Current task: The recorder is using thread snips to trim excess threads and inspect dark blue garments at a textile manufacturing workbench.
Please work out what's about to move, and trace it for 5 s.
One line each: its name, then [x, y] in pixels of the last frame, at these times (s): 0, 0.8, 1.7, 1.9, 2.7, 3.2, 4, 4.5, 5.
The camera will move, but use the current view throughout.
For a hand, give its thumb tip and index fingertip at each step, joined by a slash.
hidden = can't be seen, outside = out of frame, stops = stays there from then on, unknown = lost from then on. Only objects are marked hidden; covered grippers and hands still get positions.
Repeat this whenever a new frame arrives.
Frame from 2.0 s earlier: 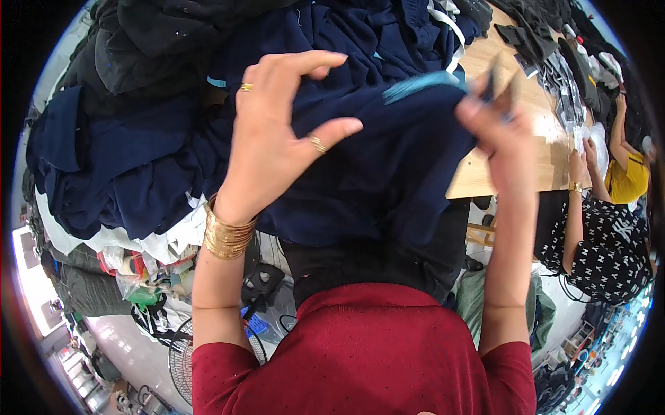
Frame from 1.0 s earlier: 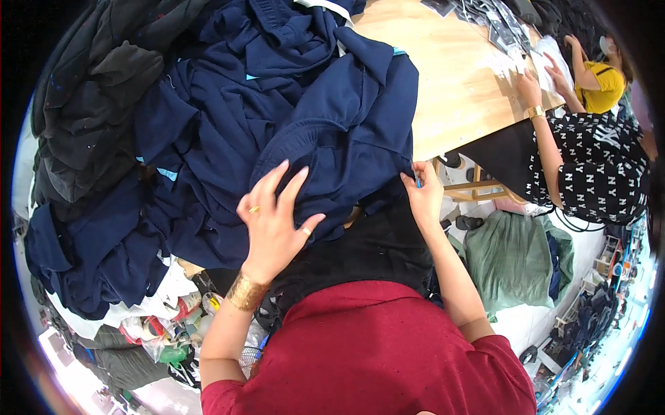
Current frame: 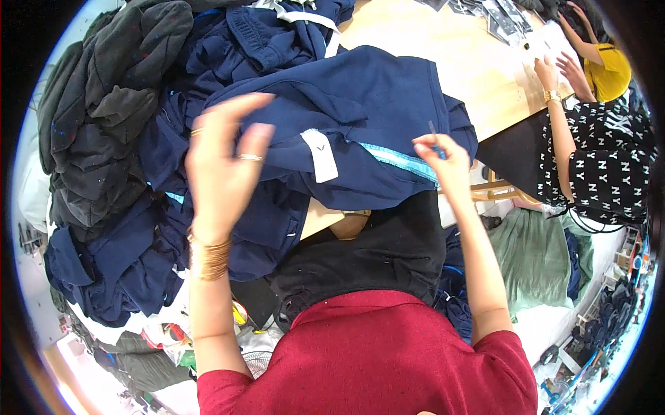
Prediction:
navy shorts with light blue seam: [348, 124] [324, 133] [319, 132] [319, 124] [327, 119] stops
blue thread snips: [437, 145] [372, 117] [372, 154] [366, 151] [375, 138] [381, 142] [366, 140] [368, 133] [379, 138]
left hand: [264, 135]/[263, 101] [289, 192]/[294, 181] [285, 175]/[290, 162] [288, 158]/[292, 147] [334, 155]/[338, 141] [336, 153]/[334, 146] [341, 159]/[333, 149] [340, 159]/[331, 151] [341, 159]/[338, 151]
right hand: [416, 148]/[417, 142] [357, 128]/[365, 122] [354, 164]/[350, 154] [357, 158]/[356, 143] [361, 146]/[362, 144] [359, 147]/[361, 139] [353, 150]/[355, 147] [351, 147]/[352, 148] [360, 146]/[363, 137]

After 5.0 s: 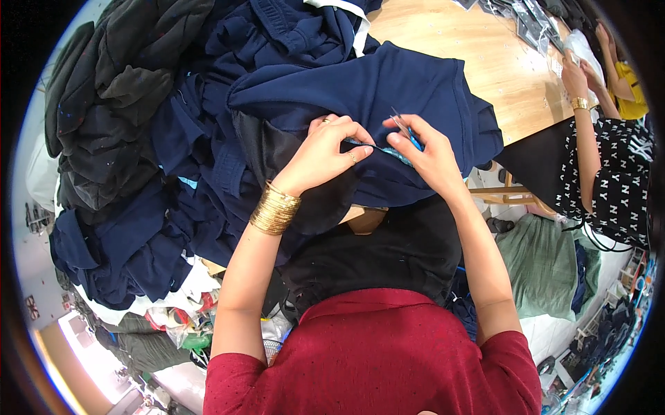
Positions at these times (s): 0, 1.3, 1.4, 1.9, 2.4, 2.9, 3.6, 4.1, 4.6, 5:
navy shorts with light blue seam: [353, 112] [354, 111] [353, 111] [374, 124] [375, 133] [376, 135] [344, 140] [327, 139] [349, 138] [282, 259]
blue thread snips: [408, 134] [411, 140] [410, 148] [514, 146] [488, 182] [501, 185] [500, 181] [385, 132] [465, 59] [445, 72]
left hand: [368, 152]/[365, 144] [365, 153]/[364, 147] [365, 152]/[365, 146] [352, 229]/[352, 223] [247, 171]/[222, 156] [232, 172]/[227, 177] [221, 182]/[224, 185] [205, 178]/[211, 170] [235, 124]/[232, 115] [237, 233]/[236, 195]
right hand: [389, 140]/[391, 131] [390, 147]/[404, 138] [384, 149]/[397, 133] [500, 141]/[497, 141] [471, 177]/[473, 180] [484, 175]/[484, 177] [488, 174]/[489, 175] [378, 125]/[374, 106] [471, 67]/[473, 59] [410, 109]/[403, 93]

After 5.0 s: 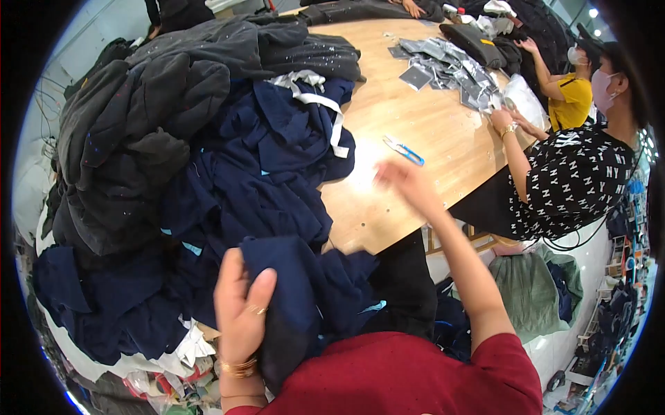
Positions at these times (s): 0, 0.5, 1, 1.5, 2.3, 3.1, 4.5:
navy shorts with light blue seam: [306, 296] [422, 301] [446, 287] [436, 276] [449, 294] [478, 256] [43, 226]
left hand: [267, 280]/[262, 253] [387, 289]/[387, 248] [490, 327]/[478, 312] [429, 252]/[428, 216] [438, 250]/[444, 255] [421, 214]/[445, 204] unknown
right hand: [380, 187]/[373, 175] [444, 312]/[412, 280] [428, 274]/[429, 257] [445, 258]/[451, 245] [490, 290]/[490, 286] [539, 285]/[535, 273] [371, 197]/[327, 140]

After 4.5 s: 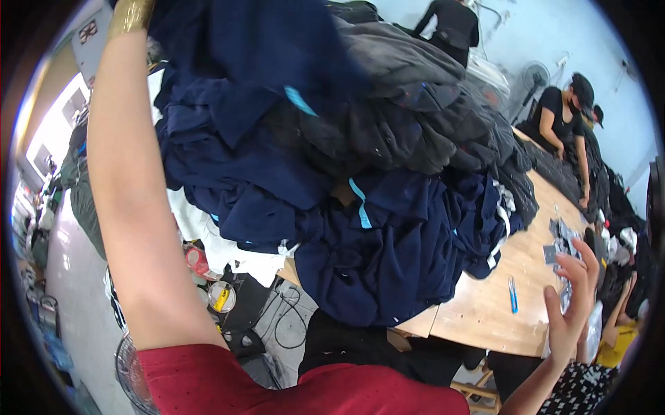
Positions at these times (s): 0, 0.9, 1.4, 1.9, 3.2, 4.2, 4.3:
blue thread snips: [513, 296] [513, 296] [513, 296] [513, 296] [491, 341] [499, 331] [499, 329]
navy shorts with light blue seam: hidden [471, 208] [556, 228] [422, 269] [433, 278] [444, 275] [444, 275]
right hand: [550, 290]/[561, 260] [494, 210]/[498, 216] [621, 229]/[621, 212] [509, 307]/[510, 297] [472, 337]/[468, 340] [475, 328]/[479, 323] [475, 327]/[479, 322]

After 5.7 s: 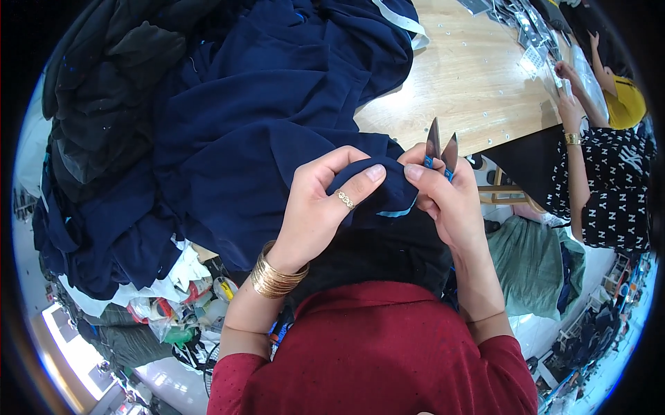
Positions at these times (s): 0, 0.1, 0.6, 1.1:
blue thread snips: [439, 158] [439, 156] [426, 147] [370, 246]
navy shorts with light blue seam: [265, 166] [266, 164] [254, 170] [253, 172]
left hand: [381, 171]/[380, 176] [379, 170]/[378, 174] [363, 181]/[356, 148] [340, 168]/[347, 166]
right hand: [401, 174]/[400, 169] [398, 178]/[397, 170] [389, 163]/[386, 161] [376, 215]/[361, 197]

